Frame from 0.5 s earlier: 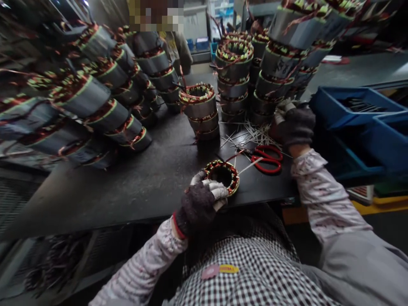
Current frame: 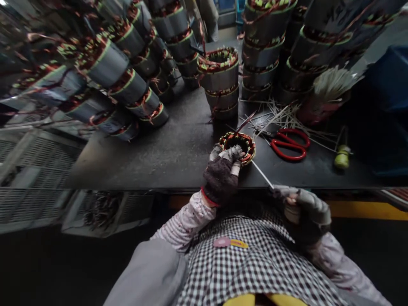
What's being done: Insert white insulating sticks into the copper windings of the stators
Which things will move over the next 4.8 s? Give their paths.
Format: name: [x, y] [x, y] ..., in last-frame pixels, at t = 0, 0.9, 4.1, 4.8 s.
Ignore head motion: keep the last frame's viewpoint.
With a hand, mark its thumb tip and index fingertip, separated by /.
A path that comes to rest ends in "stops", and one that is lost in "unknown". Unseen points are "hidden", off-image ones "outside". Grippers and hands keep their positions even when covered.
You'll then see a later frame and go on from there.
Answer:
white insulating stick: [262, 174] [248, 163] [257, 109] [257, 109]
white insulating stick: hidden hidden [256, 183] [258, 192]
left hand: [238, 158]/[242, 151] [244, 160]/[245, 159] [240, 162]/[240, 150] [240, 162]/[241, 154]
right hand: [284, 194]/[282, 196] [250, 165]/[249, 164] [268, 210]/[263, 201] [256, 192]/[248, 187]

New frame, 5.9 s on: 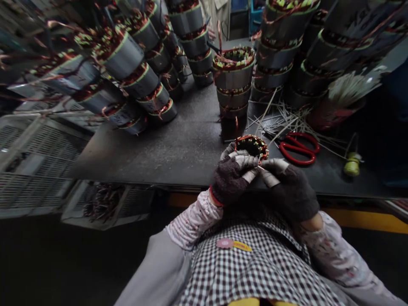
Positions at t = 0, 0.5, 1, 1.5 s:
copper-wound stator: [251, 151] [249, 151] [249, 160] [254, 159]
left hand: [256, 167]/[257, 164] [257, 168]/[258, 164] [264, 179]/[260, 170] [260, 173]/[257, 161]
right hand: [259, 168]/[256, 166] [269, 167]/[270, 170] [259, 132]/[257, 133] [290, 149]/[293, 145]

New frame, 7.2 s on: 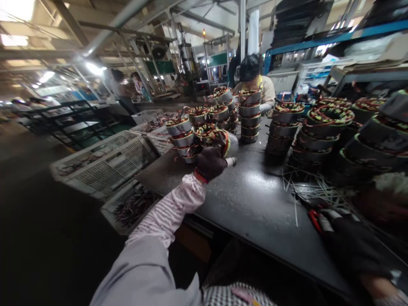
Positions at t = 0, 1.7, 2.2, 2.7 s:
red-handled scissors: [315, 218] [332, 219] stops
right hand: [318, 212]/[315, 214] outside outside [319, 293]/[318, 296]

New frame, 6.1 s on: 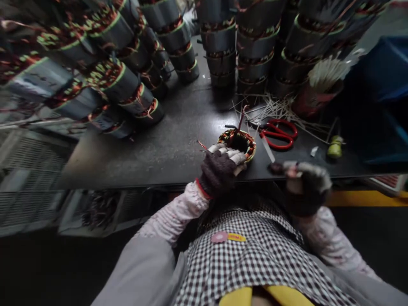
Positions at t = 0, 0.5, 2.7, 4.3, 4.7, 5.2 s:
white insulating stick: hidden [255, 175] [239, 105] stops
white insulating stick: hidden hidden hidden [315, 101] [251, 171] [244, 162]
left hand: [240, 164]/[243, 159] [237, 158]/[237, 150] [219, 137]/[215, 116] [239, 156]/[242, 148] [234, 155]/[233, 146] [241, 155]/[243, 150]

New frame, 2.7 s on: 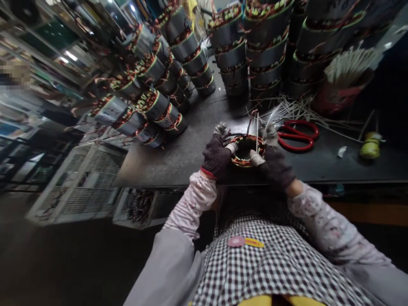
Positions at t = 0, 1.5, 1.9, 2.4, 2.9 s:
white insulating stick: hidden [333, 96] [265, 172] [257, 163] [262, 159]
left hand: [234, 141]/[230, 122] [254, 159]/[257, 151] [248, 157]/[248, 148] [256, 157]/[257, 152] [258, 160]/[261, 156]
right hand: [247, 151]/[252, 130] [373, 114]/[348, 104] [278, 187]/[273, 180] [261, 164]/[268, 163] [260, 161]/[258, 158]

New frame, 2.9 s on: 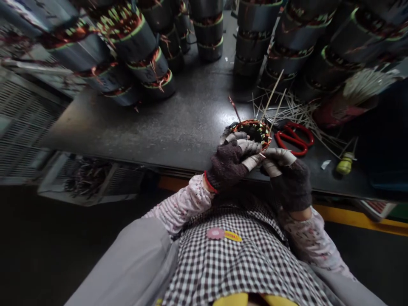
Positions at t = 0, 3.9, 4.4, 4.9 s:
copper-wound stator: [250, 138] [232, 95] stops
copper-wound stator: [131, 36] [129, 28] [160, 75] [235, 147]
red-handled scissors: [292, 138] hidden [286, 141] [300, 141]
left hand: [257, 155]/[260, 152] outside/[121, 17] [174, 87]/[172, 85] [230, 163]/[233, 140]

